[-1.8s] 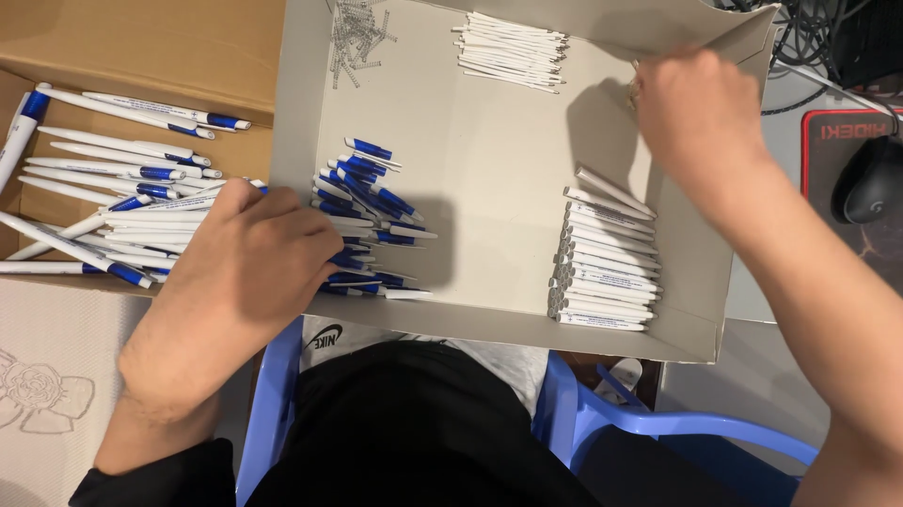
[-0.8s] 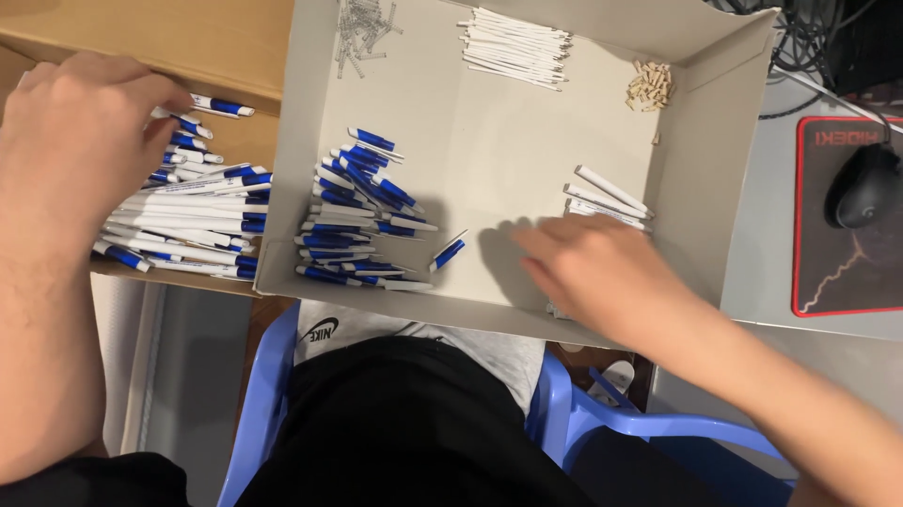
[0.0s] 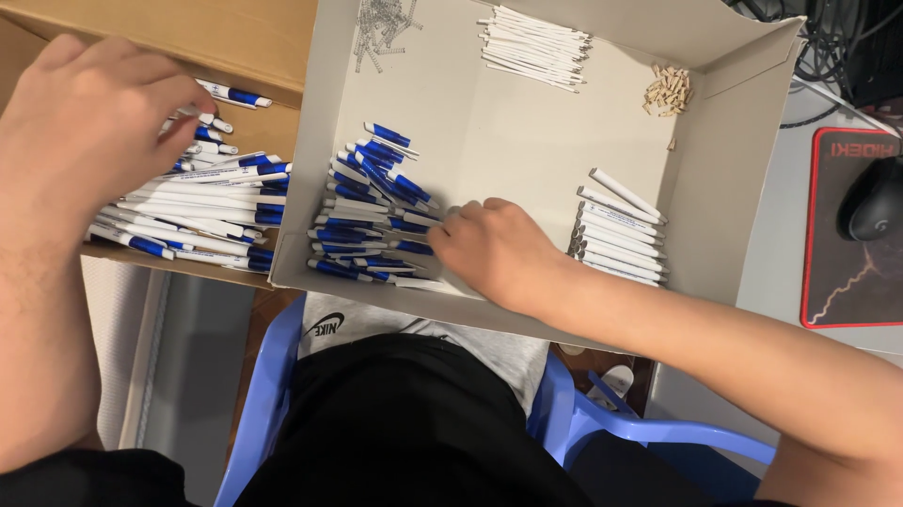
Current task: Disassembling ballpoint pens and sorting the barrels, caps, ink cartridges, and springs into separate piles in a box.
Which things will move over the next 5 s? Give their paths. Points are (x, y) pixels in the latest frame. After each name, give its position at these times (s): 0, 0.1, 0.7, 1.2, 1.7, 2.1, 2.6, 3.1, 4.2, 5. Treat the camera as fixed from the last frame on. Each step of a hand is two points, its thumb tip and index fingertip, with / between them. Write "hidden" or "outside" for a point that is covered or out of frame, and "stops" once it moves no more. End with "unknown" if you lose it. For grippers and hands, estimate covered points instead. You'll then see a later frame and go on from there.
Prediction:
white ballpoint pen (barrel): (190, 114) (189, 110) (466, 239) (535, 249) (530, 250) (544, 252) (545, 256) (551, 251) (542, 247) (542, 246)
left hand: (186, 109)/(195, 110) (179, 103)/(184, 101) (380, 245)/(372, 237) (472, 242)/(481, 229) (471, 254)/(481, 233) (481, 267)/(488, 234) (476, 264)/(477, 246) (483, 262)/(487, 222) (468, 240)/(461, 236) (470, 241)/(458, 236)
right hand: (485, 237)/(464, 253) (480, 230)/(465, 257) (554, 285)/(565, 198) (570, 273)/(567, 252) (598, 246)/(599, 302) (590, 256)/(577, 281) (584, 257)/(572, 279) (574, 264)/(567, 263) (599, 246)/(595, 298) (578, 263)/(579, 264)

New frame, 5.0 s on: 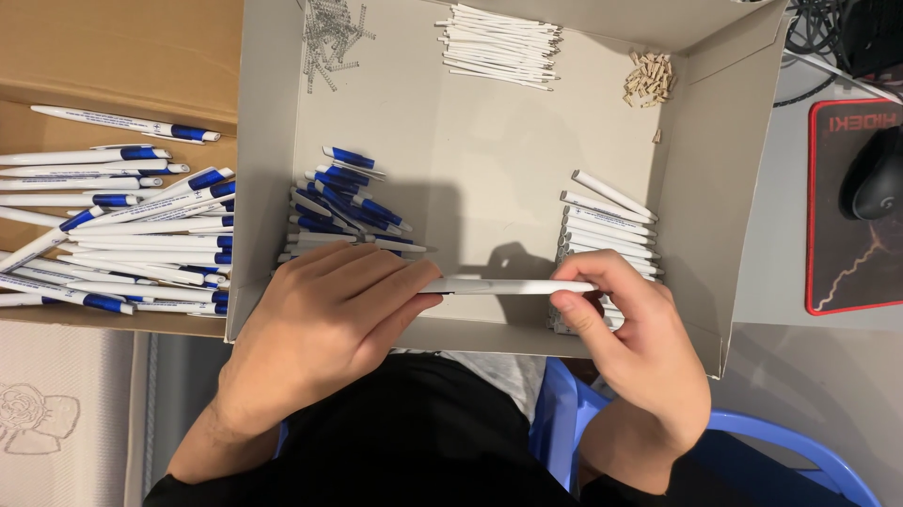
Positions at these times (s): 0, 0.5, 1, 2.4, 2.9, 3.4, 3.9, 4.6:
white ballpoint pen (barrel): (515, 287) (513, 288) (514, 290) (511, 291) (511, 292) (510, 289) (546, 274) (504, 309)
blue pen cap with white clip: hidden hidden hidden hidden hidden hidden (427, 281) (437, 336)
left hand: (434, 291)/(422, 286) (433, 289)/(424, 285) (432, 290)/(423, 286) (430, 291)/(421, 287) (432, 296)/(425, 291) (428, 296)/(426, 284) (420, 288)/(421, 272) (423, 312)/(431, 306)
right hand: (560, 293)/(561, 292) (564, 291)/(561, 299) (565, 289)/(559, 310) (550, 303)/(556, 294) (550, 298)/(545, 293) (554, 298)/(533, 285) (567, 280)/(552, 271) (530, 318)/(511, 296)

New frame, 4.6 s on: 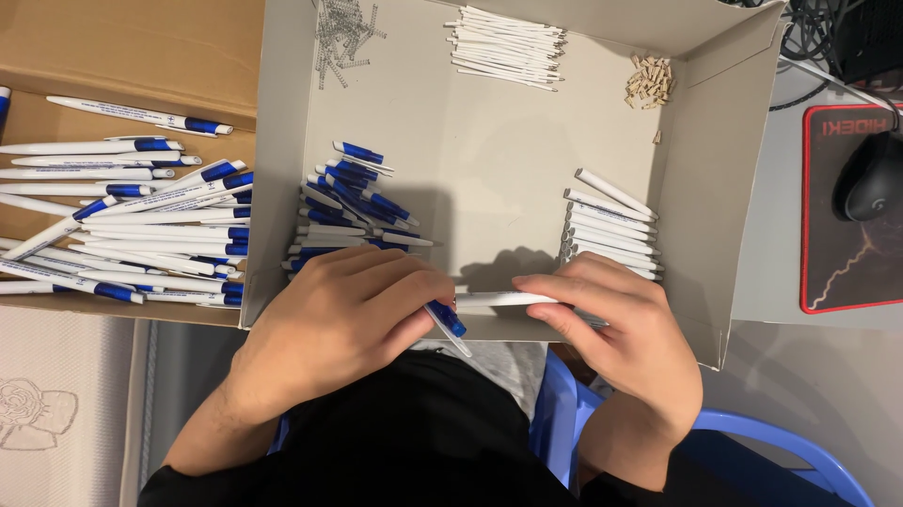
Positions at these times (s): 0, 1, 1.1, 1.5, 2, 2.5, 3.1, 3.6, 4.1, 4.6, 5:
white ballpoint pen (barrel): (511, 299) (589, 292) (605, 288) (666, 278) (621, 263) (605, 270) hidden hidden hidden hidden hidden
blue pen cap with white clip: (447, 323) (433, 318) (433, 318) (428, 316) (418, 298) (421, 297) (423, 301) (424, 307) (417, 316) (340, 302) (318, 287)
thin white ink cartridge: hidden (488, 294) (496, 293) (505, 290) (504, 267) (505, 264) (499, 274) (499, 283) (488, 311) (438, 295) (413, 251)
small metal spring: hidden hidden hidden (564, 289) (567, 258) (568, 257) (562, 273) (558, 285) (540, 304) (575, 245) (440, 118)
left hand: (433, 299)/(441, 293) (411, 293)/(432, 296) (413, 293)/(430, 296) (409, 289)/(429, 294) (400, 273)/(421, 275) (397, 273)/(424, 273) (404, 282)/(429, 279) (404, 291)/(428, 290) (404, 321)/(428, 312) (358, 311)/(364, 306) (316, 286)/(327, 273)
right hand: (537, 307)/(518, 286) (619, 301)/(603, 281) (633, 296)/(621, 278) (700, 285)/(689, 265) (649, 276)/(651, 267) (640, 272)/(640, 261) (564, 267)/(566, 289) (562, 286)/(567, 296) (542, 315)/(550, 313) (573, 261)/(579, 249) (449, 120)/(435, 127)

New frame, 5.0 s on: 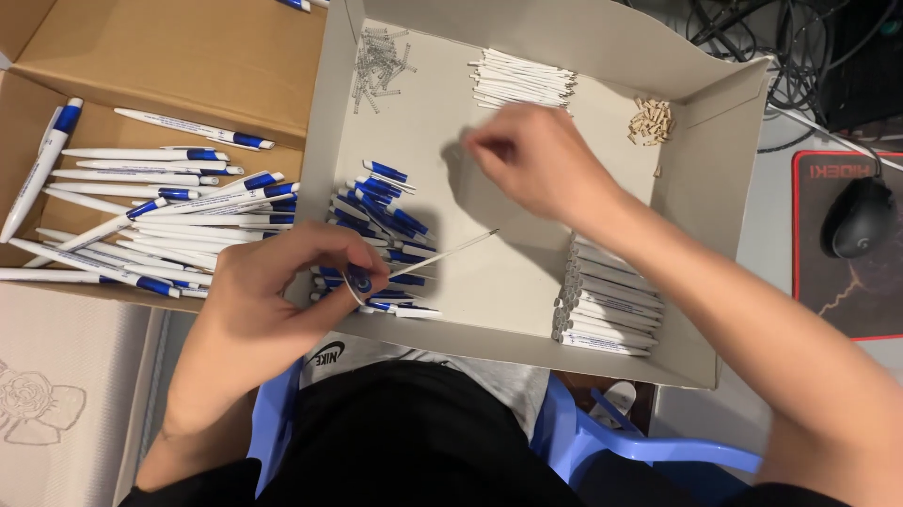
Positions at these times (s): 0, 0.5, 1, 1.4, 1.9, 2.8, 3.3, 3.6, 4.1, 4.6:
blue pen cap with white clip: (358, 282) (345, 282) (395, 267) (400, 280) (410, 281) (489, 301) (487, 304) (481, 300) (423, 259) hidden
thin white ink cartridge: (443, 255) (425, 250) (455, 260) (543, 88) hidden hidden hidden hidden hidden hidden
small metal spring: (467, 142) (398, 59) hidden hidden hidden hidden hidden hidden hidden hidden
left hand: (356, 281)/(369, 270) (343, 281)/(353, 268) (388, 272)/(402, 255) (408, 289)/(406, 265) (406, 298)/(410, 276) (485, 322)/(497, 286) (466, 309)/(493, 289) (464, 299)/(475, 283) (393, 268)/(422, 246) (301, 243)/(320, 292)
right hand: (476, 145)/(461, 150) (407, 63)/(400, 66) (486, 265)/(473, 263) (555, 90)/(546, 91) (521, 138)/(508, 148) (495, 318)/(475, 321) (492, 323)/(470, 325) (490, 321)/(470, 326) (491, 314)/(480, 328) (635, 145)/(628, 135)

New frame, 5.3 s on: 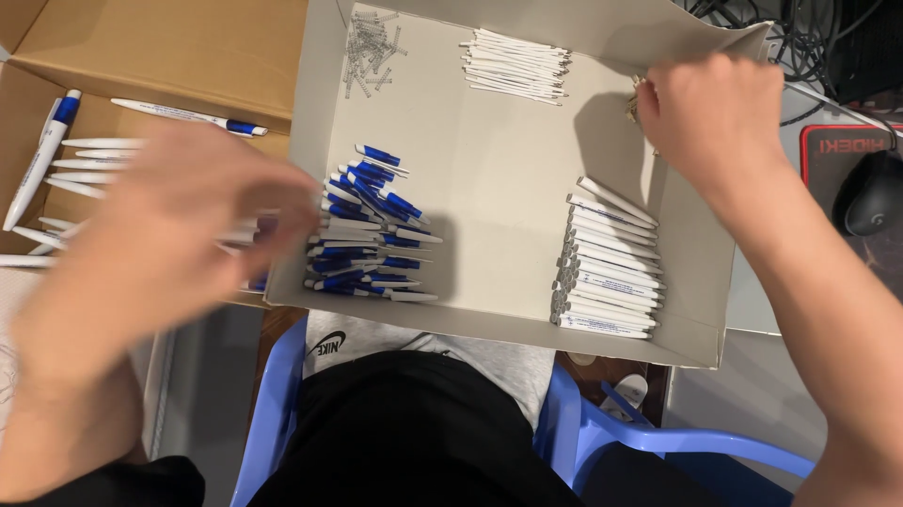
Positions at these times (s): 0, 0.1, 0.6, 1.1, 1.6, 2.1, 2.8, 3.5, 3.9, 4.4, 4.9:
white and blue ballpoint pen: (189, 115) (189, 115) (189, 115) (174, 142) (145, 158) (147, 189) (531, 255) (535, 224) (535, 234) (527, 245) (526, 244)
left hand: (303, 213)/(289, 213) (211, 126)/(200, 125) (170, 131)/(170, 121) (167, 132)/(172, 132) (155, 166)/(146, 174) (214, 195)/(218, 165) (469, 267)/(480, 245) (475, 249)/(489, 213) (468, 250)/(485, 235) (453, 267)/(477, 244) (455, 267)/(472, 254)
right hand: (671, 92)/(680, 109) (637, 124)/(648, 138) (585, 267)/(580, 267) (580, 259)/(572, 259) (583, 260)/(573, 260) (590, 258)/(577, 257) (578, 261)/(564, 254) (571, 241)/(559, 250) (584, 233)/(577, 288) (576, 244)/(568, 284) (576, 248)/(557, 281)

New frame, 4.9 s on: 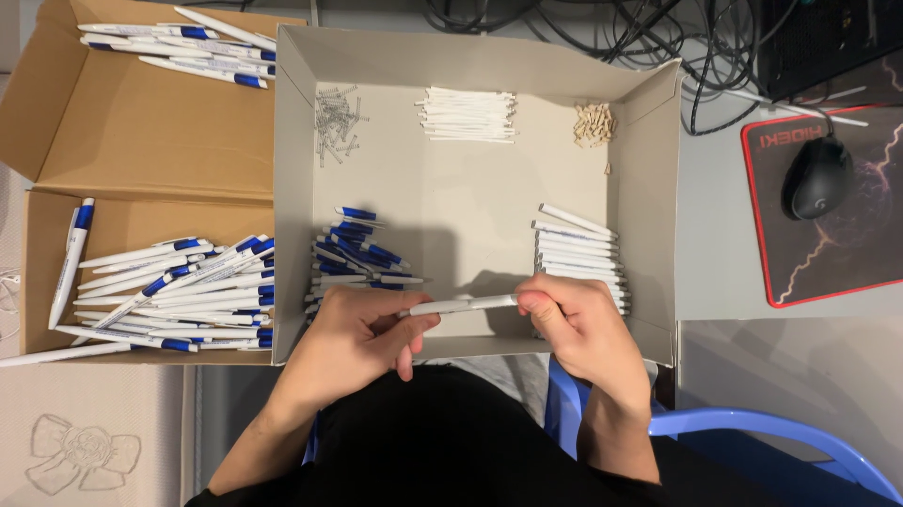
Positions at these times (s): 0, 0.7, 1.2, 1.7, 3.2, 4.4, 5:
left hand: (423, 320)/(438, 304) (426, 300)/(440, 280) (429, 301)/(441, 285) (429, 304)/(443, 288) (418, 306)/(435, 286) stops
right hand: (525, 289)/(515, 317) (515, 291)/(507, 285) (523, 285)/(511, 303) (525, 278)/(506, 294) (515, 288)/(511, 279) (515, 290)/(511, 284) (515, 293)/(510, 289)

